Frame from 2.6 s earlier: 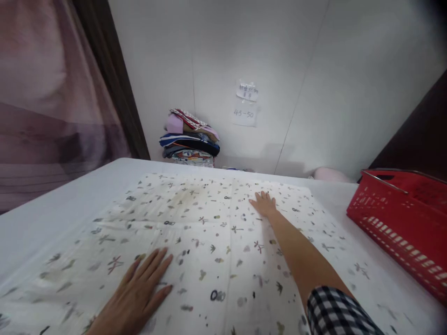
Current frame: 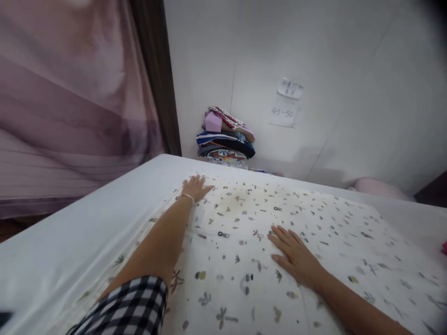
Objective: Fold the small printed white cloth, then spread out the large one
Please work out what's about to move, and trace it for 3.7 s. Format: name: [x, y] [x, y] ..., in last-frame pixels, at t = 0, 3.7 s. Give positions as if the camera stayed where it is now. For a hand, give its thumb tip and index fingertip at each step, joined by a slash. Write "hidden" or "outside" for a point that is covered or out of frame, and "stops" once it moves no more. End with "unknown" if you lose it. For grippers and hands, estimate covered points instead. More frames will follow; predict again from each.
white printed cloth: [269, 237] outside
left hand: [211, 185]/[203, 178] [122, 330]/outside
right hand: [274, 256]/[267, 234] outside

